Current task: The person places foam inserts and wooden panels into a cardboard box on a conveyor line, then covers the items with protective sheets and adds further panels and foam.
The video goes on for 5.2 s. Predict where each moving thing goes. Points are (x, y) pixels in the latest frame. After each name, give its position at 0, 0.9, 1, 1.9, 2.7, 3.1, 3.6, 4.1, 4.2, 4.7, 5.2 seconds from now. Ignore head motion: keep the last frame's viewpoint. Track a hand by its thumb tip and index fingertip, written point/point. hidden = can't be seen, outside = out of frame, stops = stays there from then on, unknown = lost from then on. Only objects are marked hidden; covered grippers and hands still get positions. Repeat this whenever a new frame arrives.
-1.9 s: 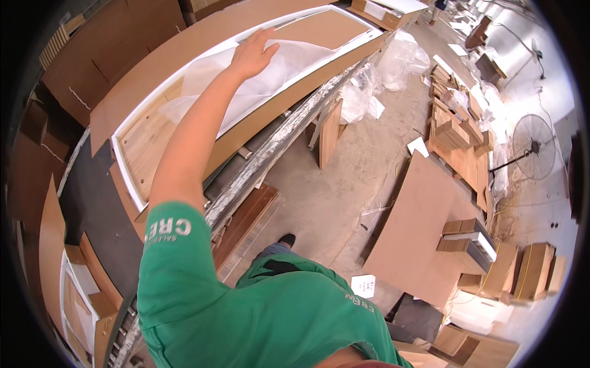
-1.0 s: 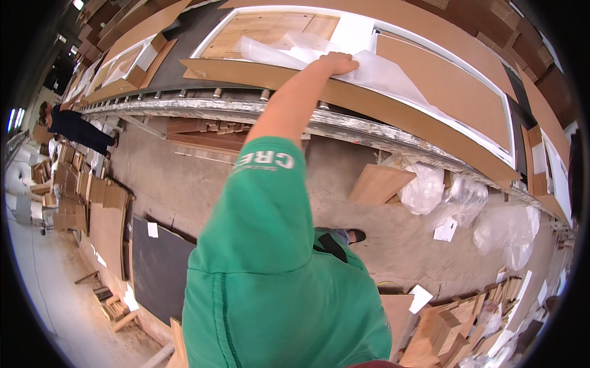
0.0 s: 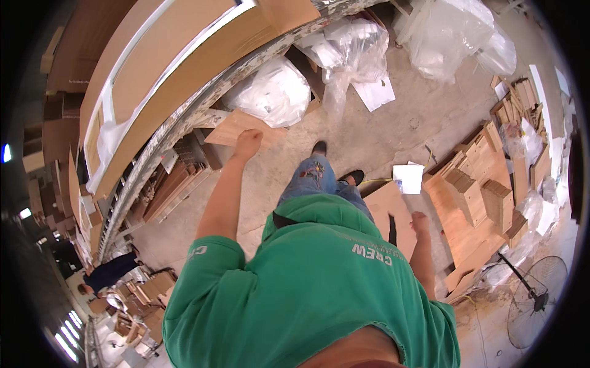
clear plastic bag of small foam pieces: (348, 53) (348, 53) (348, 53) (338, 65) (344, 50) (348, 46) (335, 58) (329, 70) (327, 71) (340, 55) (347, 37)
small square white foam block: hidden hidden hidden hidden (351, 92) (327, 76) (282, 86) (301, 104) (295, 105) (285, 86) (328, 55)
left hand: (260, 134)/(261, 133) (254, 123)/(249, 125) (255, 122)/(250, 124) (244, 123)/(239, 121) (343, 95)/(339, 89) (320, 75)/(319, 70) (272, 82)/(277, 75) (291, 96)/(293, 95) (284, 96)/(285, 97) (278, 86)/(278, 83) (323, 55)/(319, 51)
right hand: (413, 214)/(411, 213) (363, 95)/(364, 95) (363, 89)/(363, 90) (345, 89)/(349, 90) (367, 27)/(356, 28) (342, 47)/(338, 47) (380, 55)/(384, 48) (376, 68)/(375, 62) (376, 68)/(376, 62) (382, 49)/(378, 47) (362, 59)/(362, 55)

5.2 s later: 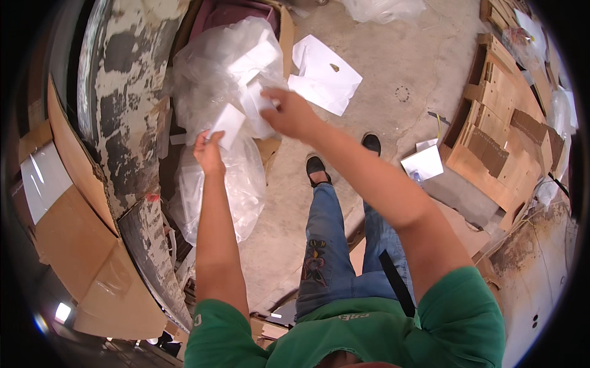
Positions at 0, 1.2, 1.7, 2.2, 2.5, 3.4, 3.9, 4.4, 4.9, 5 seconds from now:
small square white foam block: (227, 125) (386, 20) outside hidden hidden hidden hidden hidden hidden hidden
small narrow white foam strip: (259, 96) (357, 1) hidden hidden hidden hidden hidden hidden hidden hidden
left hand: (220, 134)/(213, 130) (382, 13)/(354, 6) outside outside outside unknown
right hand: (266, 113)/(265, 98) (410, 8)/(403, 9) outside unknown

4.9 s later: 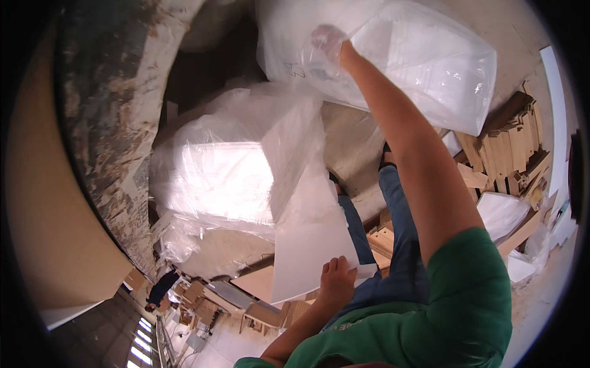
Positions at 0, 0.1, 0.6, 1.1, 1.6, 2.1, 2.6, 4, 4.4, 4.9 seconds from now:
small square white foam block: (365, 271) (365, 274) (366, 274) (329, 298) (260, 345) (279, 348) (259, 347) (194, 318) (178, 309) (185, 314)
small narrow white foam strip: hidden hidden hidden hidden hidden (282, 346) (259, 345) (193, 315) (176, 307) (184, 312)
large white foam board: (311, 244) (314, 249) (317, 244) (277, 303) (227, 360) (234, 341) (221, 337) (174, 315) (160, 310) (170, 312)
medium rectangular white foam slab: hidden hidden (327, 37) (461, 146) (368, 219) (216, 290) (195, 302) (171, 305) (160, 301) (148, 295)
clear plastic bag of medium foam slabs: (378, 60) (377, 57) (373, 65) (395, 56) (395, 56) hidden hidden hidden hidden hidden
left hand: (352, 279)/(354, 269) (351, 284)/(353, 273) (352, 286)/(354, 272) (319, 308)/(315, 299) (270, 349)/(258, 346) (278, 349)/(280, 344) (256, 347)/(261, 345) (193, 318)/(194, 316) (178, 310)/(178, 308) (184, 315)/(185, 313)
right hand: (311, 39)/(306, 32) (306, 35)/(302, 24) (327, 37)/(329, 32) (469, 185)/(468, 183) (386, 212)/(388, 202) (215, 275)/(213, 270) (183, 286)/(179, 281) (171, 300)/(172, 299) (167, 296)/(169, 295) (146, 291)/(145, 288)

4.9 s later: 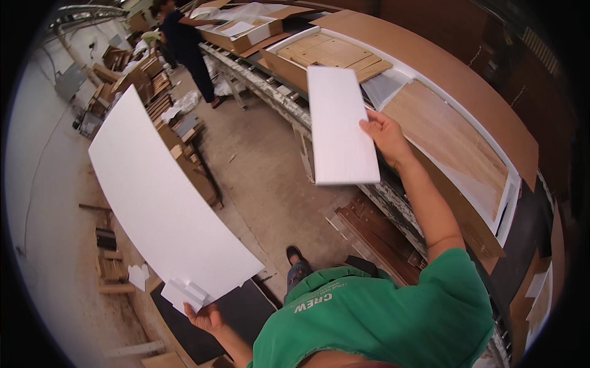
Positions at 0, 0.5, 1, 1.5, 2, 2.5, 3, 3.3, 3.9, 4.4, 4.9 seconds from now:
small square white foam block: (183, 296) (170, 139) (212, 75) (264, 41) (271, 39) (274, 39) (269, 39) (270, 33) (285, 33) (299, 39) (356, 81)
small narrow white foam strip: (195, 291) (183, 143) (223, 82) (272, 50) (277, 48) (279, 48) (275, 48) (277, 41) (274, 41) (294, 46) (290, 43)
large white foam board: (161, 202) (208, 80) (260, 42) (318, 20) (322, 25) (325, 32) (320, 32) (319, 29) (327, 37) (336, 34) (313, 27)
medium rectangular white foam slab: (341, 124) (383, 78) (382, 73) (390, 74) (393, 67) (395, 68) (391, 67) (390, 75) (354, 30) stops
left hand: (184, 301)/(183, 287) (170, 144)/(174, 140) (210, 79)/(216, 77) (260, 43)/(267, 44) (268, 41)/(274, 44) (269, 39)/(276, 41) (264, 39)/(271, 41) (264, 35)/(272, 37) (284, 40)/(286, 42) (297, 45)/(300, 46) (281, 39)/(287, 43)
right hand: (364, 122)/(362, 113) (406, 94)/(413, 98) (399, 97)/(405, 103) (398, 97)/(404, 105) (400, 96)/(410, 90) (391, 82)/(413, 86) (398, 83)/(419, 84) (402, 86)/(422, 87) (369, 65)/(375, 65) (310, 57)/(301, 39) (364, 105)/(378, 93)

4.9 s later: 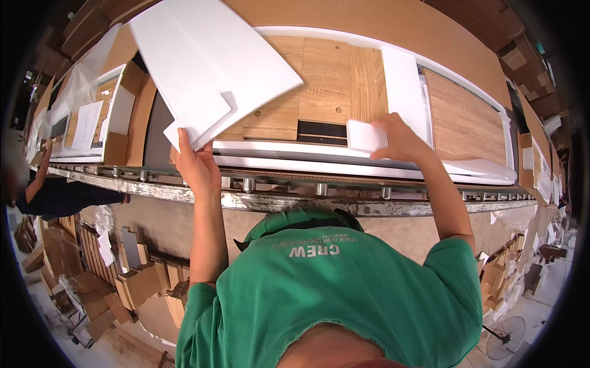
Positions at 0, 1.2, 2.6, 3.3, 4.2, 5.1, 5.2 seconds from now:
small square white foam block: (366, 136) (375, 136) (391, 142) (403, 139) stops
small narrow white foam strip: (197, 121) (256, 127) (356, 139) (364, 138) (373, 136) (382, 138) (382, 137)
large white foam board: (212, 60) (240, 62) (266, 64) (279, 67) (292, 66) (349, 46) (349, 47)
left hand: (179, 131)/(187, 121) (230, 133)/(225, 122) (244, 140)/(237, 124) (256, 141)/(250, 124) (264, 142)/(256, 125) (368, 144)/(361, 101) (368, 143)/(361, 100)
right hand: (377, 153)/(377, 119) (304, 141)/(288, 113) (395, 156)/(389, 133) (381, 153)/(376, 132) (390, 149)/(387, 124) (411, 157)/(405, 138) (411, 157)/(406, 138)

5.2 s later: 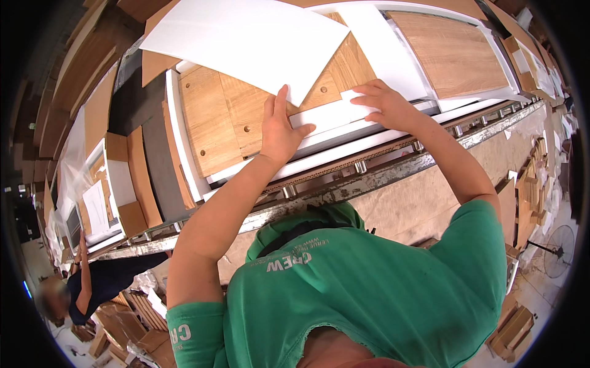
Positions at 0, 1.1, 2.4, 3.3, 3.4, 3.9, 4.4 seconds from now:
small narrow white foam strip: (323, 116) (303, 131) stops
large white foam board: (254, 41) (105, 114) (110, 197) (117, 200) (119, 195) stops
translucent foam wrapping sheet: (65, 185) (65, 185) (65, 185) (82, 159) (78, 165) (69, 227) (80, 225)
left hand: (313, 128)/(285, 89) (158, 213)/(149, 204) (107, 217)/(100, 212) (111, 218)/(103, 212) (110, 218)/(102, 212) (99, 219)/(96, 220) (106, 214)/(101, 209)
right hand: (371, 118)/(355, 101) (153, 142)/(157, 137) (102, 196)/(98, 185) (89, 126)/(92, 123) (77, 130)/(80, 127) (108, 202)/(106, 202) (115, 205)/(110, 204)

